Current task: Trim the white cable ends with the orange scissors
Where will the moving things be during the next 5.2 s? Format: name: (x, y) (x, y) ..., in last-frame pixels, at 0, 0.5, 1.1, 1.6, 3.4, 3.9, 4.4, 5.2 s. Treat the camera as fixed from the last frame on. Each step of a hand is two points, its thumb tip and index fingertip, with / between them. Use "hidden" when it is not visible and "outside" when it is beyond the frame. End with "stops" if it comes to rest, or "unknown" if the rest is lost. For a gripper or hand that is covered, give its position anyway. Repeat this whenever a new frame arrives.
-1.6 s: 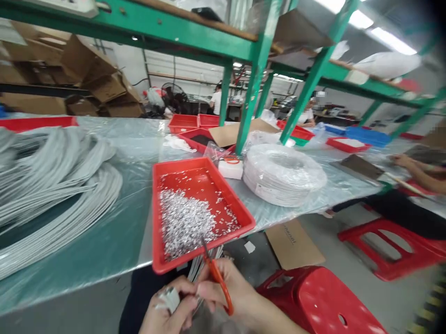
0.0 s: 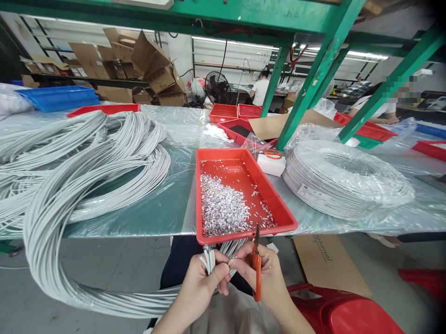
orange-handled scissors: (256, 263) (253, 264) (270, 247) (252, 277) hidden (254, 258) (255, 259) (252, 255)
bunch of white cables: (210, 261) (210, 259) (208, 253) (201, 267) hidden (206, 269) (208, 263) (208, 262)
left hand: (232, 261)/(230, 275) (231, 257)/(229, 264) (215, 254)/(219, 254) (226, 261)/(222, 267) unknown
right hand: (228, 264)/(238, 263) (224, 267)/(237, 268) (264, 260)/(252, 220) (260, 293)/(240, 267) unknown

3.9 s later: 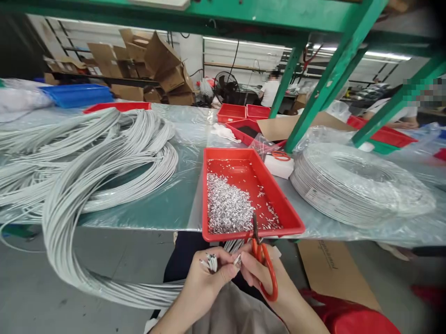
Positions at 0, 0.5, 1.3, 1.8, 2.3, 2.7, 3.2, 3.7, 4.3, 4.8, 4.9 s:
orange-handled scissors: (260, 258) (260, 259) (258, 254) (263, 258) (265, 253) (256, 284) (256, 287) (262, 287) (282, 280) (269, 266) (269, 266)
left hand: (241, 263)/(234, 276) (239, 259)/(229, 270) (240, 264)/(227, 271) (242, 266)/(234, 281) (240, 261)/(234, 267) (237, 258)/(228, 270) (237, 258)/(230, 271) (240, 265)/(236, 271) (239, 261)/(241, 277) (242, 264)/(237, 274) (242, 264)/(236, 273)
right hand: (239, 251)/(240, 265) (233, 261)/(241, 268) (242, 250)/(253, 279) (238, 258)/(235, 270) (261, 280)/(254, 234) (270, 323)/(247, 266) (267, 322)/(248, 275) (272, 302)/(252, 267) (263, 284)/(251, 256) (237, 264)/(234, 266) (237, 263)/(235, 265)

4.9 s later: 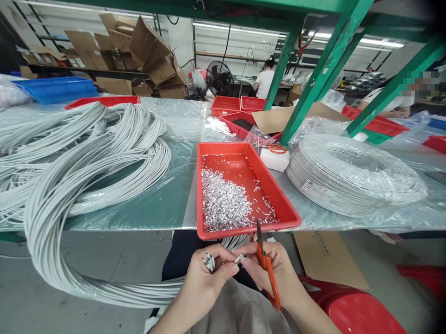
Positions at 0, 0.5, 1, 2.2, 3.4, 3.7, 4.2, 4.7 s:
orange-handled scissors: (266, 263) (262, 258) (268, 198) (260, 278) (257, 276) (258, 274) (261, 275) (252, 245)
bunch of white cables: (209, 263) (210, 261) (220, 264) (209, 262) (206, 260) (208, 260) (204, 258) (209, 268)
left hand: (238, 262)/(233, 271) (238, 260)/(234, 274) (240, 267)/(241, 268) (236, 259)/(230, 267) (235, 254)/(225, 263) (235, 254)/(223, 261) (227, 256)/(229, 275) (238, 263)/(239, 277)
right hand: (232, 262)/(231, 264) (231, 260)/(236, 269) (265, 204)/(266, 200) (270, 289)/(249, 267) (273, 301)/(249, 272) (267, 285)/(247, 259) (268, 281)/(251, 271) (235, 254)/(244, 266)

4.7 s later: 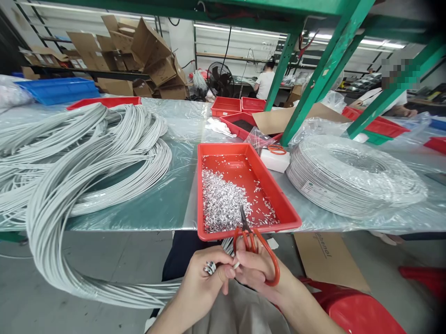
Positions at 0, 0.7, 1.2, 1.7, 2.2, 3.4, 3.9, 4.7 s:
orange-handled scissors: (252, 246) (258, 253) (256, 262) (265, 204) (257, 275) (256, 276) (258, 257) (258, 247)
bunch of white cables: (210, 268) (209, 263) (213, 263) (219, 252) (212, 257) (206, 262) (209, 262) (214, 266)
left hand: (238, 264)/(239, 277) (237, 257)/(236, 263) (237, 264)/(238, 280) (229, 256)/(231, 255) (230, 256)/(226, 259) (229, 255)/(231, 269) (234, 258)/(233, 272) (240, 265)/(242, 279)
right hand: (236, 254)/(244, 267) (230, 259)/(232, 261) (229, 255)/(225, 266) (257, 212)/(257, 188) (268, 294)/(247, 254) (270, 301)/(247, 268) (230, 261)/(237, 260) (236, 238)/(238, 242)

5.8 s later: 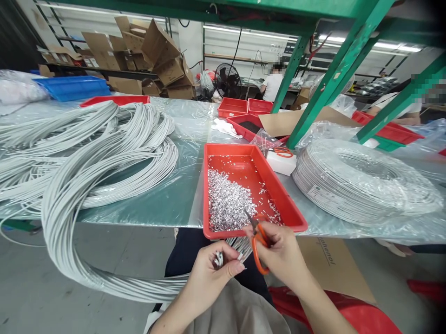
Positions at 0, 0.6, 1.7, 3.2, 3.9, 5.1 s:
orange-handled scissors: (259, 239) (261, 276) (261, 278) (262, 279) (270, 263) (264, 269)
bunch of white cables: (218, 260) (213, 255) (213, 259) (209, 261) (212, 262) (216, 265)
left hand: (244, 260)/(238, 264) (234, 250)/(229, 259) (239, 256)/(230, 262) (234, 259)/(231, 268) (239, 259)/(235, 265) (241, 264)/(235, 272)
right hand: (246, 236)/(259, 247) (271, 299)/(252, 255) (279, 308)/(251, 259) (271, 295)/(250, 268) (247, 262)/(244, 250) (237, 266)/(238, 267)

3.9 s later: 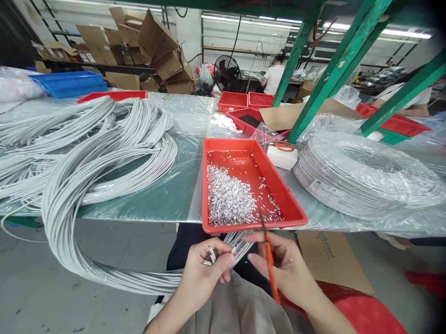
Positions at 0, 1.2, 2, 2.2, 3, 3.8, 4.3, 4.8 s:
orange-handled scissors: (269, 257) (263, 263) (259, 261) (260, 255) (255, 278) (262, 255) (257, 269) (256, 273)
left hand: (238, 253)/(234, 259) (240, 258)/(234, 266) (239, 258)/(237, 269) (237, 255)/(235, 264) (236, 255)/(235, 266) (238, 256)/(236, 267) (232, 249)/(232, 261) (240, 249)/(237, 264)
right hand: (246, 256)/(244, 244) (236, 260)/(237, 261) (237, 266)/(248, 272) (239, 258)/(238, 253) (269, 297)/(252, 267) (231, 264)/(240, 266) (268, 297)/(249, 255) (268, 293)/(254, 271)

